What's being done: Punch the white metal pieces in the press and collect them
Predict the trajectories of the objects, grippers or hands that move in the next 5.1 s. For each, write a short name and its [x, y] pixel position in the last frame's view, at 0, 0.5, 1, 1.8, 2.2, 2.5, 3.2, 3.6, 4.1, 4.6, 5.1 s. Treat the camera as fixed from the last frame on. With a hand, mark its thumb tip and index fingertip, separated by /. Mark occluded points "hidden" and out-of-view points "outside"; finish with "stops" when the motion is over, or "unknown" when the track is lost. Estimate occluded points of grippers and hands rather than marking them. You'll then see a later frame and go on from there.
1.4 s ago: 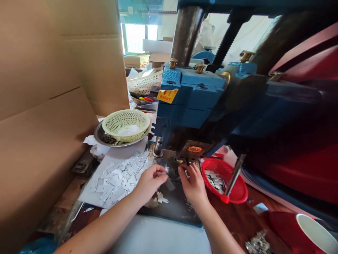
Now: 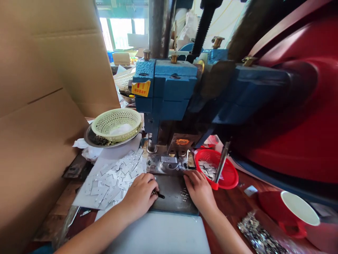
small metal tab: [161, 195] [162, 189] [163, 182] hidden hidden hidden hidden hidden hidden hidden hidden
left hand: [155, 195]/[158, 192] [159, 194]/[162, 196] [158, 178]/[163, 177] [164, 156]/[166, 156] [162, 156]/[165, 155] [162, 156]/[165, 155] [159, 152]/[162, 150] [164, 155]/[166, 155] [163, 156]/[166, 155] [148, 158]/[151, 156] [136, 175]/[140, 173]
right hand: [186, 175]/[182, 172] [181, 176]/[178, 172] [181, 171]/[179, 170] [175, 165]/[172, 159] [172, 164]/[170, 160] [171, 164]/[170, 159] [172, 165]/[170, 159] [179, 164]/[170, 159] [179, 165]/[169, 160] unknown

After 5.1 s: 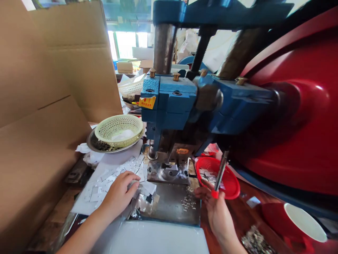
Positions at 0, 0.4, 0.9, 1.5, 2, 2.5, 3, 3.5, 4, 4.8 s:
white rectangular metal plate: [148, 188] [149, 188] [150, 190] [164, 191] [164, 194] [160, 188] [159, 186] [163, 186] [171, 165] [169, 166]
left hand: [136, 181]/[140, 180] [143, 189]/[147, 187] [148, 191]/[149, 188] [162, 189]/[162, 189] [161, 191]/[163, 186] [154, 182]/[158, 179] [152, 182]/[157, 178] [157, 188]/[160, 178] [167, 165]/[169, 162] [149, 185]/[151, 184]
right hand: [213, 186]/[198, 180] [176, 165]/[177, 165] [202, 186]/[201, 182] [190, 192]/[185, 190] [185, 190]/[183, 192] [172, 167]/[170, 166] [172, 177]/[164, 179] [169, 187]/[167, 179] [174, 165]/[173, 163] [189, 181]/[186, 180]

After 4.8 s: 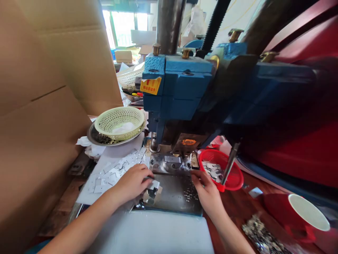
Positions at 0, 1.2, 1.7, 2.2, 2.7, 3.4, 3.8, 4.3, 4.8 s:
left hand: [152, 178]/[154, 177] [157, 195]/[161, 195] [157, 196]/[162, 194] [157, 197]/[162, 196] [158, 172]/[163, 170] [165, 155]/[167, 154] [169, 156]/[171, 155] [168, 157]/[170, 154] [150, 166]/[153, 165]
right hand: [193, 175]/[189, 173] [185, 177]/[182, 172] [185, 176]/[181, 172] [185, 175]/[182, 172] [181, 161]/[179, 162] [175, 164]/[172, 160] [179, 164]/[175, 160] [175, 164]/[173, 159] [224, 188]/[210, 176]

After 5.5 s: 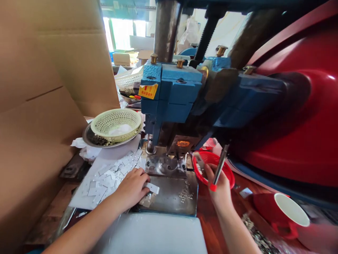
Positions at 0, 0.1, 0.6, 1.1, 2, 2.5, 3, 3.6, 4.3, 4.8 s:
white rectangular metal plate: [153, 188] [153, 190] [157, 185] [154, 184] [163, 176] [169, 161] stops
left hand: [148, 188]/[149, 183] [148, 188]/[149, 185] [152, 182]/[150, 183] [150, 177]/[150, 176] [158, 178]/[161, 168] [164, 159]/[166, 155] [158, 158]/[161, 153] [153, 190]/[154, 189] [149, 187]/[152, 184] [136, 199]/[139, 179]

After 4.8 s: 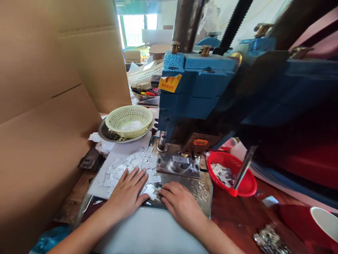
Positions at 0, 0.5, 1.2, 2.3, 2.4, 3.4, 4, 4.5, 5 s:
white rectangular metal plate: [181, 159] [181, 159] [181, 159] [181, 159] [181, 159] [181, 159] [181, 159] [181, 159] [219, 161]
left hand: [147, 194]/[150, 175] [141, 187]/[147, 174] [170, 199]/[169, 188] [166, 179]/[170, 178] [167, 171]/[170, 169] [176, 155]/[177, 155] [162, 155]/[164, 154] [156, 181]/[159, 180] [154, 183]/[155, 181]
right hand: [163, 199]/[157, 193] [160, 208]/[153, 196] [192, 195]/[187, 189] [185, 158]/[183, 159] [183, 160]/[182, 160] [185, 167]/[182, 160] [224, 182]/[209, 176] [218, 177]/[205, 170] [219, 167]/[218, 165]

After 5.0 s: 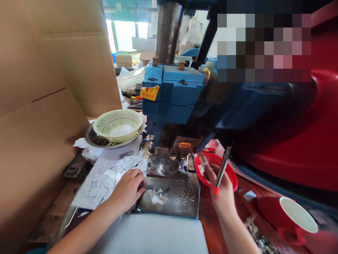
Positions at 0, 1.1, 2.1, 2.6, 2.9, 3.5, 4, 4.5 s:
white rectangular metal plate: [147, 187] [165, 168] [170, 162] stops
left hand: [143, 187]/[145, 185] [161, 166]/[162, 163] [163, 195]/[164, 190] [161, 199]/[163, 198] [162, 195]/[167, 195] [158, 179]/[162, 179] [162, 160]/[165, 160] [166, 158]/[168, 158]
right hand: [204, 167]/[203, 166] [176, 168]/[171, 162] [187, 174]/[185, 172] [180, 180]/[177, 174] [179, 179]/[177, 176] [178, 164]/[176, 164] [171, 169]/[169, 163] [174, 169]/[171, 162]

